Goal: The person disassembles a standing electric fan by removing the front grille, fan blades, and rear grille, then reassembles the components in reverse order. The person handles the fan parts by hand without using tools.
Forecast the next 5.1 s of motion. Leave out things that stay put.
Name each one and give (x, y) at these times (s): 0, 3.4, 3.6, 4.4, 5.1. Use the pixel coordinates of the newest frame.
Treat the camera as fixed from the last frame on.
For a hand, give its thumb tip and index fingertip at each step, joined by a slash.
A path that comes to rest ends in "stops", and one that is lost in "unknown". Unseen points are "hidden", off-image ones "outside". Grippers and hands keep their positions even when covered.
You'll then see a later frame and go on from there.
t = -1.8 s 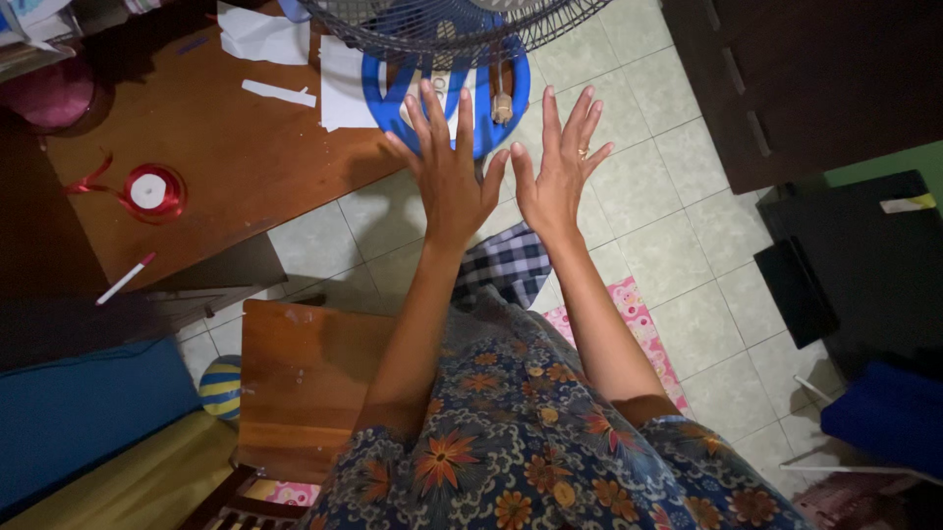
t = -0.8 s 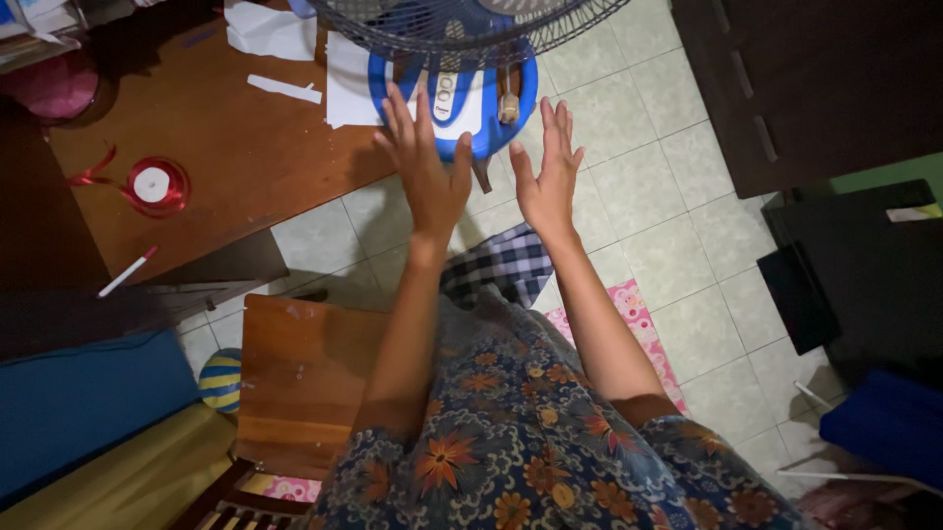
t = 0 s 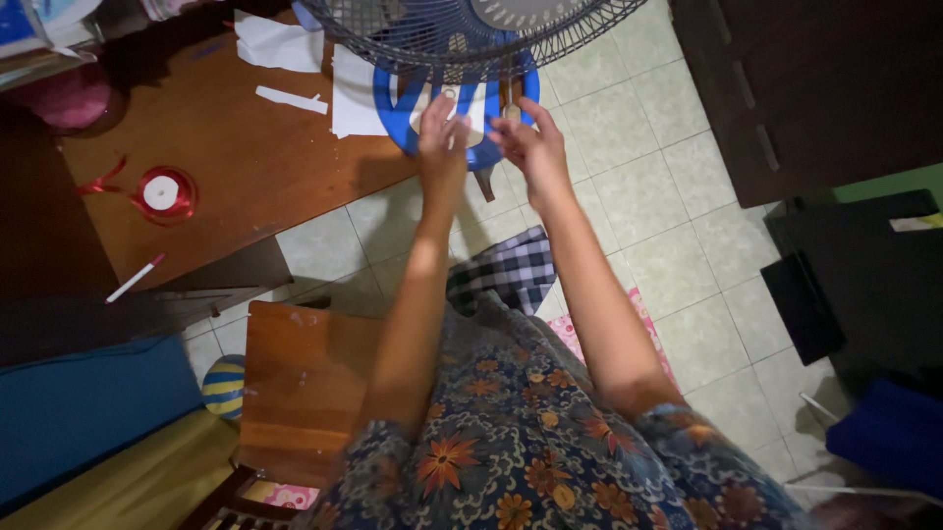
round wire front fan grille: (486, 21) outside outside (509, 12) (509, 2)
right hand: (516, 124)/(518, 103) outside outside (537, 71)/(529, 44) (540, 68)/(530, 49)

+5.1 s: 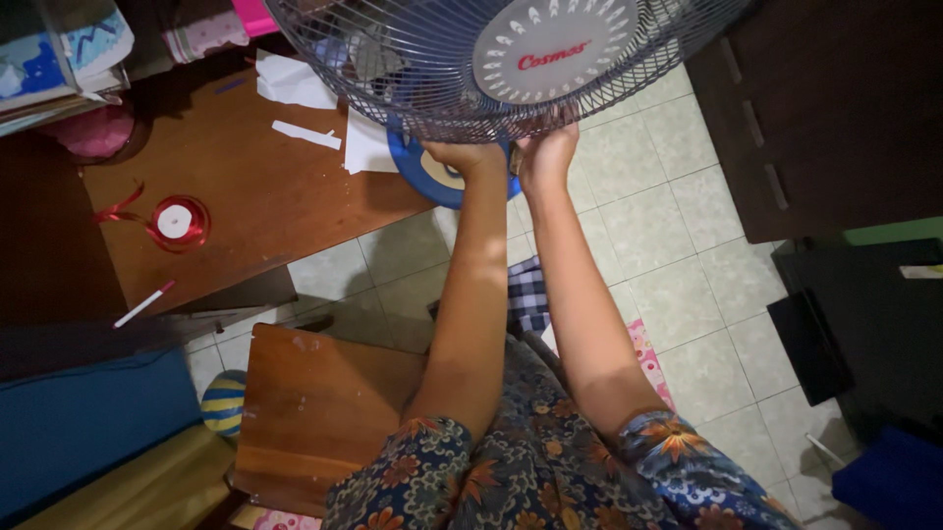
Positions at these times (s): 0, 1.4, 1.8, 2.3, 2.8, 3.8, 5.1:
round wire front fan grille: (530, 44) (518, 30) (519, 28) (532, 36) (518, 22) (508, 35) (524, 41)
left hand: (417, 126)/(428, 91) (410, 122)/(426, 94) (410, 124)/(422, 95) (399, 134)/(414, 95) (386, 125)/(406, 100) (413, 122)/(408, 100) (431, 120)/(445, 95)
right hand: (557, 103)/(547, 86) (698, 24)/(655, 37) (695, 26)/(668, 19) outside outside outside (514, 117)/(518, 97)

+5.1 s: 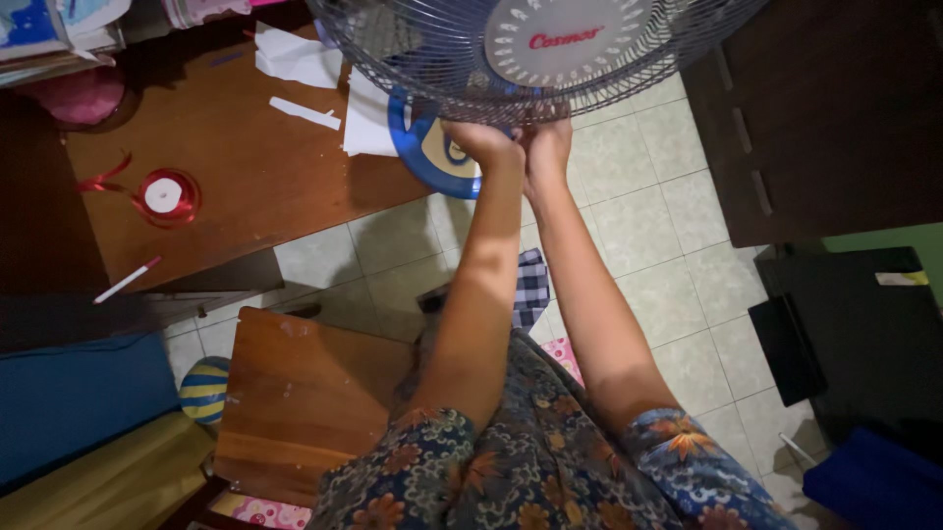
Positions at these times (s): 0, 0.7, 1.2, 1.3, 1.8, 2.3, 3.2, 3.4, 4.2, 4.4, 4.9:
round wire front fan grille: (548, 32) (533, 32) (537, 30) (539, 32) (546, 28) (538, 28) (533, 13) (542, 20) (548, 49) (479, 96) (268, 281)
left hand: (446, 107)/(461, 83) (434, 113)/(449, 87) (442, 107)/(454, 91) (438, 108)/(454, 85) (494, 103)/(458, 89) (490, 106)/(458, 92) (392, 87)/(399, 73) (388, 85)/(406, 69) (362, 122)/(387, 80) (321, 166)/(347, 115) (221, 294)/(266, 260)
right hand: (533, 109)/(538, 88) (535, 114)/(542, 91) (541, 118)/(550, 97) (543, 120)/(552, 97) (544, 121)/(555, 98) (570, 114)/(568, 99) (775, 19)/outside (772, 20)/outside (795, 78)/(813, 39) (719, 129)/(707, 69) (356, 337)/(390, 304)

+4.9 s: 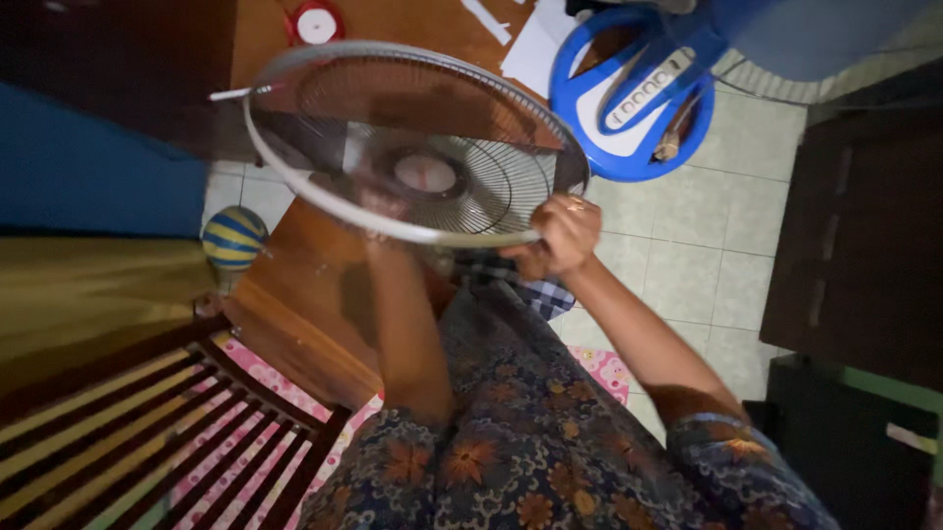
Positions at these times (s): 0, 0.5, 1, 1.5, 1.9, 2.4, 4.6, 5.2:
round wire front fan grille: (420, 155) (434, 124) (447, 68) (445, 58) (454, 60) (452, 63) (496, 52) (496, 52)
translucent blue fan blades: (825, 22) (825, 22) (825, 22) (825, 22) (825, 22) (825, 22) outside outside
left hand: (349, 147)/(409, 136) (301, 134)/(339, 121) (353, 107)/(349, 106) (360, 104)/(351, 96) (366, 113)/(359, 99) (369, 132)/(362, 129) outside outside
right hand: (499, 244)/(540, 231) (507, 213)/(531, 206) (541, 145)/(535, 140) (530, 148)/(527, 139) (470, 170)/(461, 163) (547, 117)/(577, 108) outside outside/(893, 15)

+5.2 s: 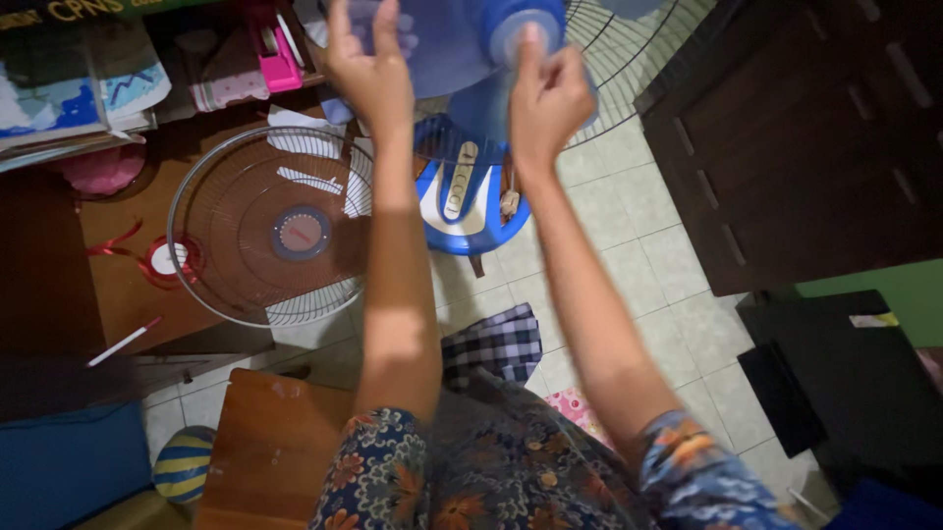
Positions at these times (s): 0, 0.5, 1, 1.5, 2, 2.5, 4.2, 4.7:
translucent blue fan blades: (516, 26) (517, 36) (505, 42) (505, 45) (499, 46) (499, 46) hidden hidden
left hand: (390, 4)/outside (391, 3)/outside (389, 6)/(384, 8) (389, 10)/(385, 21) (391, 8)/(374, 31) (392, 10)/(384, 33) unknown
right hand: (528, 30)/(538, 72) (515, 76)/(542, 82) (492, 75)/(560, 21) (503, 69)/(553, 22) (503, 57)/(556, 18) (497, 57)/(560, 15) (534, 59)/(553, 63) (542, 44)/(548, 62)

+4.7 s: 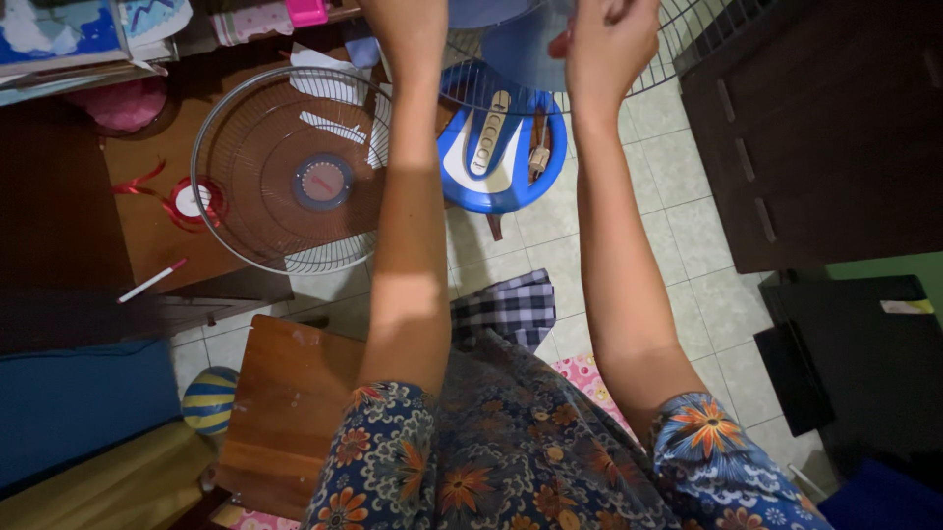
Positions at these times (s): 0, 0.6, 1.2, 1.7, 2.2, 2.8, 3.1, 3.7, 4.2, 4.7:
small white blade lock cap: hidden (562, 11) (354, 179) (355, 193) (349, 218) stops
translucent blue fan blades: hidden (552, 64) (552, 64) (552, 64) (552, 64) outside outside outside outside outside
right hand: outside/(591, 1) (591, 7)/outside (376, 180)/(375, 172) (374, 183)/(369, 182) (420, 129)/(421, 122) (568, 14)/outside (564, 3)/outside (558, 15)/outside (550, 8)/outside (564, 16)/outside

